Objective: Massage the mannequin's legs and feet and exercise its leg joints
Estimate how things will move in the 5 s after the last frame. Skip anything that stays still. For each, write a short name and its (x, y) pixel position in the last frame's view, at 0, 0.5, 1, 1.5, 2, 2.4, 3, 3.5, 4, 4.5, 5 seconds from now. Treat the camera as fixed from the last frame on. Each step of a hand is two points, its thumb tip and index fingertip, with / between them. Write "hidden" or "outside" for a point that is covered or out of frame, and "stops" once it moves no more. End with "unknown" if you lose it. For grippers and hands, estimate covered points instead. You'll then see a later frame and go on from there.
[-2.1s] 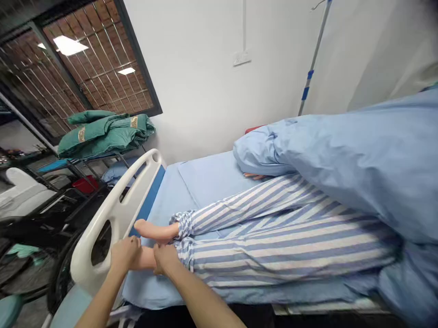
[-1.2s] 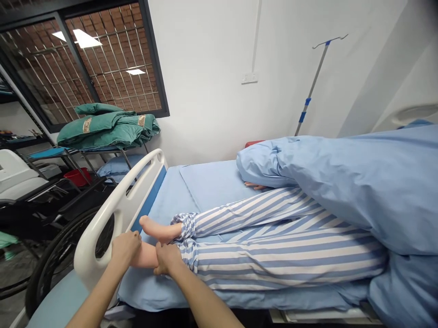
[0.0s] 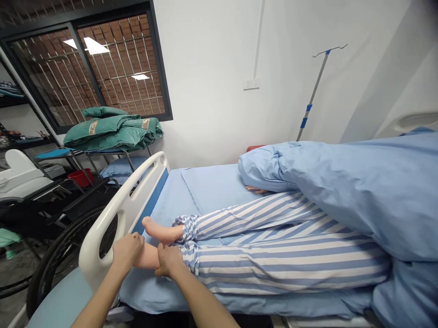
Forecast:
mannequin in striped pajamas: (286, 241) (286, 241) (287, 241) (285, 242) (280, 239) (277, 236) (271, 236) (265, 234) stops
left hand: (139, 236)/(135, 242) (146, 234)/(144, 237) (139, 237)/(138, 240) (140, 231)/(137, 242) (134, 242)/(139, 238) (134, 247)/(134, 244) stops
right hand: (155, 275)/(160, 250) (156, 276)/(160, 249) (155, 277)/(161, 249) (152, 269)/(158, 248) (161, 245)/(164, 230) stops

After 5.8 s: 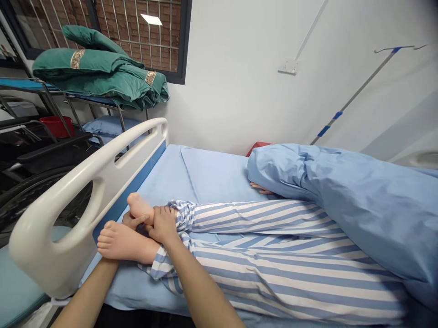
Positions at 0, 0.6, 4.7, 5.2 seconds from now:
mannequin in striped pajamas: (293, 253) (295, 256) (301, 259) (300, 258)
left hand: (111, 232)/(113, 225) (114, 229)/(118, 223) (114, 234)/(111, 231) (130, 239)/(123, 228)
right hand: (148, 226)/(155, 214) (148, 227)/(155, 214) (129, 269)/(141, 236) (128, 266)/(142, 236)

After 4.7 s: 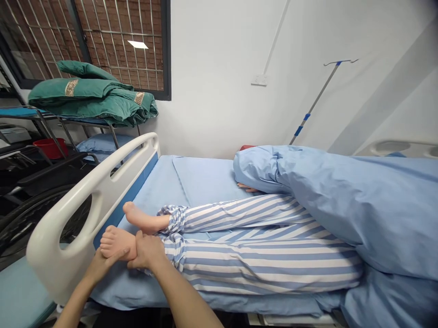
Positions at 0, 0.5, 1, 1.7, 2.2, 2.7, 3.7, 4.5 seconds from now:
mannequin in striped pajamas: (274, 241) (273, 241) (274, 241) (283, 240) (289, 239) (281, 237) (275, 239) (276, 238)
left hand: (114, 239)/(111, 238) (128, 243)/(122, 235) (126, 248)/(124, 252) (132, 256)/(124, 272) (151, 250)/(144, 240) (170, 223)/(168, 222) (171, 208)/(169, 211) (170, 199)/(171, 205)
right hand: (128, 269)/(138, 240) (128, 267)/(139, 240) (127, 265)/(138, 241) (179, 226)/(176, 223) (187, 237)/(187, 234) (188, 237)/(187, 233) (188, 233)/(188, 236) (173, 196)/(175, 206)

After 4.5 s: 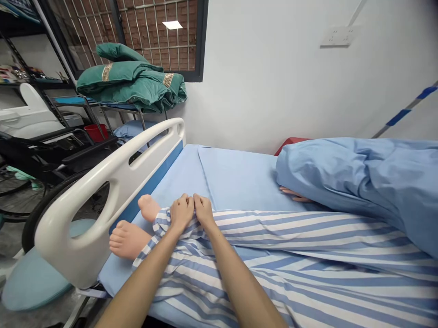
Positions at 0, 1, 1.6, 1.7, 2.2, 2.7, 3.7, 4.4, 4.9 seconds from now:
left hand: (190, 198)/(191, 205) (198, 200)/(193, 211) (206, 197)/(207, 207) (209, 198)/(208, 209) (214, 199)/(209, 208) (224, 194)/(224, 203) (239, 196)/(239, 206) (251, 193)/(249, 201) (256, 196)/(256, 206)
right hand: (194, 195)/(196, 207) (202, 197)/(202, 209) (209, 192)/(208, 203) (211, 193)/(211, 204) (225, 193)/(226, 206) (229, 190)/(225, 201) (246, 192)/(244, 203) (256, 194)/(250, 204) (263, 191)/(259, 202)

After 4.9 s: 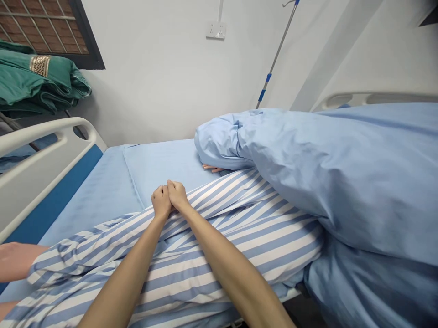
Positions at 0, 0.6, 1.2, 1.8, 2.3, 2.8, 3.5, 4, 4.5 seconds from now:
left hand: (166, 187)/(169, 196) (177, 185)/(175, 195) (184, 182)/(188, 190) (194, 175)/(195, 183) (197, 174)/(201, 183) (203, 174)/(205, 182) (216, 172)/(217, 180) (227, 165)/(227, 172) unknown
right hand: (169, 180)/(168, 191) (184, 176)/(185, 188) (187, 173)/(186, 184) (199, 169)/(200, 181) (201, 168)/(201, 178) (210, 166)/(212, 177) (223, 159)/(218, 168) (231, 157)/(230, 165) (247, 154)/(238, 160)

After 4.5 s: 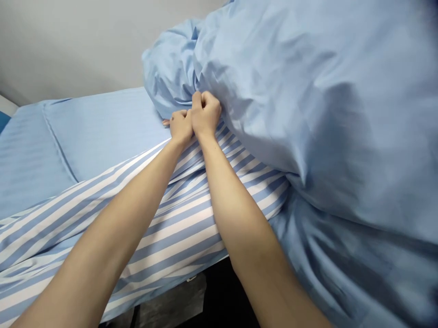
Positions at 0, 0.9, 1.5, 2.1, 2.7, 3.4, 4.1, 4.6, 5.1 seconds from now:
right hand: (199, 92)/(192, 106) (180, 124)/(182, 129) outside outside outside/(6, 210) (10, 184)/(34, 197) (31, 169)/(51, 184) (58, 162)/(70, 178) (67, 160)/(82, 175)

